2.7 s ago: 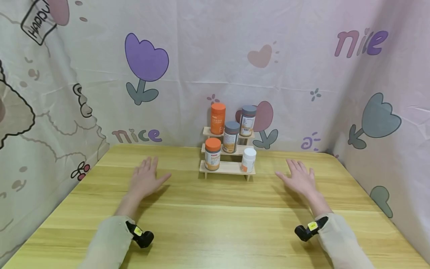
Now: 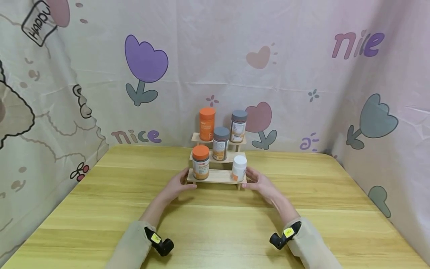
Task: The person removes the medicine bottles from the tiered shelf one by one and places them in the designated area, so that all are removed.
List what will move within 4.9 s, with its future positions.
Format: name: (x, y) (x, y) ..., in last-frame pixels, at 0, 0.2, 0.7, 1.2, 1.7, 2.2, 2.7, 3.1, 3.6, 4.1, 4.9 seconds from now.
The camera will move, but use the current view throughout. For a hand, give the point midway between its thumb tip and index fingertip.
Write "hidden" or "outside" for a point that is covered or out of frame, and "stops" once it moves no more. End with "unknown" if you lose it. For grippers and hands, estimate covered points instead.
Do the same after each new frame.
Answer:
wooden three-tier shelf: (218, 160) (215, 162) (210, 168) (206, 175) stops
gray-capped bottle with white label: (238, 127) (236, 128) (232, 133) (230, 138) (230, 138) (229, 138) (229, 138) (229, 138) (229, 138) (230, 139) (248, 136)
all-orange bottle: (207, 124) (204, 126) (198, 130) (195, 135) stops
gray-capped bottle with orange and white label: (220, 143) (218, 146) (212, 151) (209, 158) stops
small white bottle: (239, 168) (237, 171) (231, 179) (229, 186) stops
orange-capped bottle with white label: (201, 162) (198, 165) (190, 171) (186, 178) stops
right hand: (241, 177) (239, 180) (235, 188) (234, 196) (234, 198) (247, 180) (252, 153) (244, 138) (233, 127) (227, 128) (246, 125)

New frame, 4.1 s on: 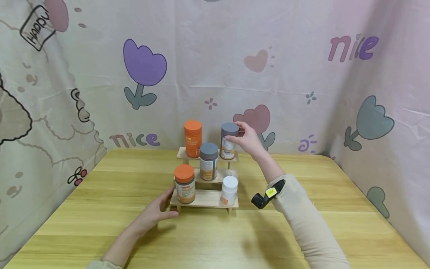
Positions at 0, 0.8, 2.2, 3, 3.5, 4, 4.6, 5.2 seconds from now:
gray-capped bottle with white label: (229, 141) (247, 138) (255, 168) stops
right hand: (226, 131) (245, 128) (254, 159) (254, 159) (257, 157) (259, 144) (245, 127) (223, 120)

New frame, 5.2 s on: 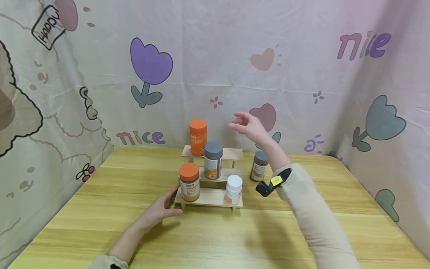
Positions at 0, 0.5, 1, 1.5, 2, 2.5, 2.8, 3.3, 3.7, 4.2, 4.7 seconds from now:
all-orange bottle: (198, 137) (198, 137) (198, 138) (198, 138) (202, 136) (219, 128) (231, 128) (255, 127) (275, 133) (291, 145) (293, 158)
right hand: (228, 119) (205, 121) (195, 125) (192, 128) (197, 125) (216, 118) (230, 117) (254, 117) (275, 121) (294, 135) (295, 150)

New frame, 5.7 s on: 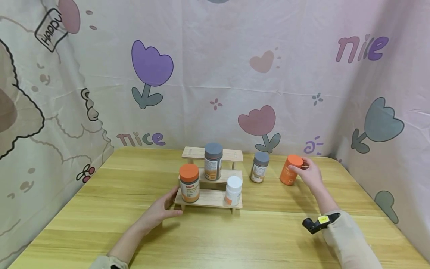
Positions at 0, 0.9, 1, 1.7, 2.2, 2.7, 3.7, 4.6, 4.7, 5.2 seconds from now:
right hand: (293, 162) (297, 161) (297, 160) (299, 145) (281, 137) (253, 137) (218, 150) (209, 152) stops

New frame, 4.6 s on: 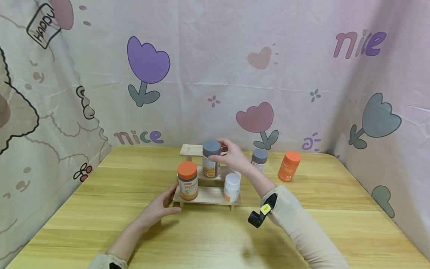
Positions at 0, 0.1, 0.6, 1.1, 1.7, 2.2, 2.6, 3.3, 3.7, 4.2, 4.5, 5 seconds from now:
gray-capped bottle with orange and white label: (211, 158) (211, 158) (212, 159) (217, 155) (229, 148) (244, 146) (258, 148) (281, 159) (285, 166) (283, 173) (281, 177) (280, 178)
right hand: (207, 150) (207, 150) (208, 151) (214, 145) (228, 138) (243, 136) (258, 137) (283, 149) (286, 157) (284, 167) (283, 170) (282, 171)

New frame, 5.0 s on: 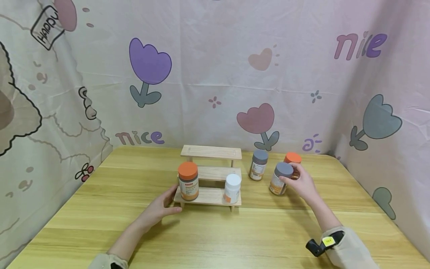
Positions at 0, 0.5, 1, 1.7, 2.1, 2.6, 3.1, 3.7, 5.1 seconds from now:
right hand: (282, 171) (282, 172) (282, 172) (286, 165) (287, 156) (270, 157) (248, 166) (234, 176) (236, 178)

